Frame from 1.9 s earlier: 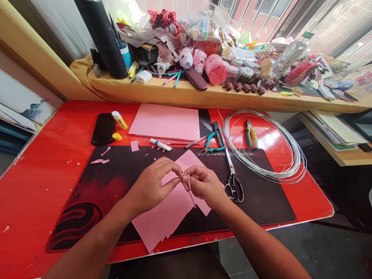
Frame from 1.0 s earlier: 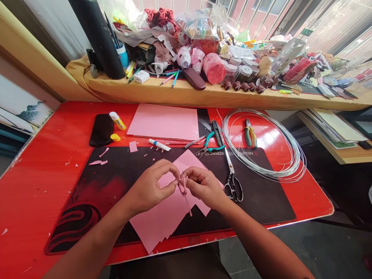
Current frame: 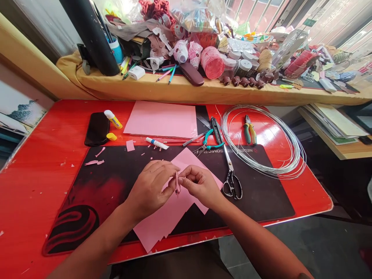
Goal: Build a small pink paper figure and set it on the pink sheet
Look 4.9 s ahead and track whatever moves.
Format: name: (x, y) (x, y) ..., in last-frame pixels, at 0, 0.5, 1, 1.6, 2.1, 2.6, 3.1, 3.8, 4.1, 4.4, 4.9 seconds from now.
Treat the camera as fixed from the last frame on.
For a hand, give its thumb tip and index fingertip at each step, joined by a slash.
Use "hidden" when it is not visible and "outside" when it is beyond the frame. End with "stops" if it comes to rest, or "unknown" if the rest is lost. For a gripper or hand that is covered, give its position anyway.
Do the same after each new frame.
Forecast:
small pink paper and wire figure: (177, 183) (177, 182) (175, 180) (173, 175) (176, 178) (178, 179) (176, 180) (175, 182) (174, 183) stops
left hand: (171, 177)/(178, 177) (174, 177)/(174, 182) (176, 177)/(175, 181) (172, 174)/(171, 177) (176, 178)/(175, 180) (178, 179)/(176, 182) (176, 176)/(174, 182) (176, 178)/(175, 180) (177, 178)/(175, 181) (177, 179)/(175, 182) (178, 180)/(174, 185)
right hand: (177, 178)/(181, 181) (178, 180)/(178, 181) (180, 182)/(174, 185) (182, 178)/(177, 177) (179, 179)/(177, 177) (181, 181)/(179, 181) (180, 182)/(177, 182) (179, 182)/(176, 182) stops

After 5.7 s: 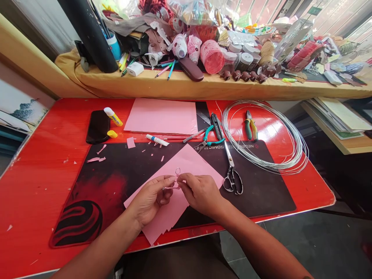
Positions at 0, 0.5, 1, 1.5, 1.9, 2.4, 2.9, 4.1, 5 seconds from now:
left hand: (176, 178)/(175, 179) (176, 177)/(176, 181) (177, 175)/(174, 181) (177, 176)/(174, 181) (179, 177)/(176, 182) (177, 176)/(174, 184) (178, 176)/(175, 185) (178, 181)/(176, 190) (177, 179)/(172, 188)

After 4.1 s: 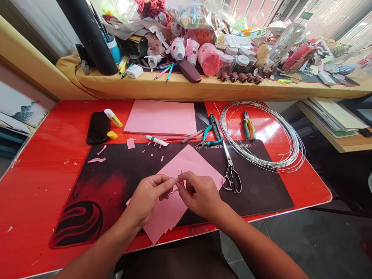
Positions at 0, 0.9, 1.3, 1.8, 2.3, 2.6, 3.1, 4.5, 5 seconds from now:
small pink paper and wire figure: (176, 184) (176, 183) (176, 182) (175, 178) (178, 180) (177, 179) (178, 178) stops
left hand: (178, 179)/(176, 188) (177, 177)/(172, 186) (176, 176)/(173, 184) (169, 172)/(168, 178) (168, 170)/(174, 178) (175, 178)/(175, 179) (173, 175)/(176, 178) (167, 174)/(169, 179) (170, 174)/(171, 175)
right hand: (179, 183)/(179, 184) (181, 182)/(179, 181) (181, 181)/(177, 183) (191, 170)/(187, 170) (185, 172)/(188, 180) (184, 172)/(187, 180) (184, 172)/(187, 180) (182, 172)/(184, 179) (182, 172)/(184, 179)

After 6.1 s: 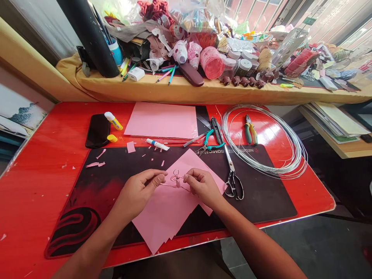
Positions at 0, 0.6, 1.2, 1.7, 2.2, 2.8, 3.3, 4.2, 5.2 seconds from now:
small pink paper and wire figure: (177, 182) (176, 185) (174, 185) (175, 185) (175, 185) (175, 185) (172, 184) (157, 166) (156, 165)
left hand: (165, 174)/(168, 175) (173, 184)/(169, 187) (174, 184)/(174, 186) (174, 183)/(175, 182) (173, 181)/(173, 181) (171, 176)/(172, 173) (174, 171)/(172, 174) (157, 153)/(154, 159) (156, 154)/(153, 159)
right hand: (183, 176)/(186, 183) (182, 177)/(185, 185) (182, 178)/(185, 185) (182, 178)/(185, 186) (182, 178)/(185, 186) (182, 178)/(185, 186) (179, 176)/(182, 184) (191, 153)/(190, 162) (196, 155)/(194, 163)

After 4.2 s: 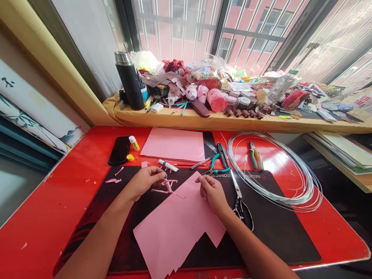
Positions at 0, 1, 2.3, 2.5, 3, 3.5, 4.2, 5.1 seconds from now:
small pink paper and wire figure: (167, 185) (167, 185) (168, 184) (168, 185) (167, 184) (168, 185) (154, 172) (138, 162)
left hand: (169, 173)/(165, 178) (168, 174)/(164, 178) (168, 174)/(164, 178) (168, 174)/(164, 178) (167, 174)/(164, 177) (167, 174)/(164, 178) (151, 162)/(148, 165) (135, 154)/(132, 155)

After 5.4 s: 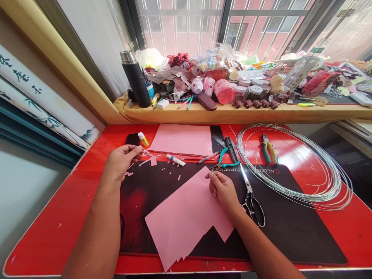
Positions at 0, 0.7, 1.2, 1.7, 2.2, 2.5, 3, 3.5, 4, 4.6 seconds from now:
small pink paper and wire figure: (148, 156) (149, 155) (149, 155) (151, 155) (176, 172) (180, 176) (181, 178) (182, 180) (183, 181) (184, 184)
left hand: (144, 148)/(142, 149) (147, 148)/(144, 148) (149, 148)/(145, 148) (152, 149)/(147, 150) (172, 161)/(171, 165) (178, 165)/(176, 169) (181, 167)/(178, 172) (182, 169)/(179, 172) (184, 170)/(181, 174) (185, 171)/(181, 175)

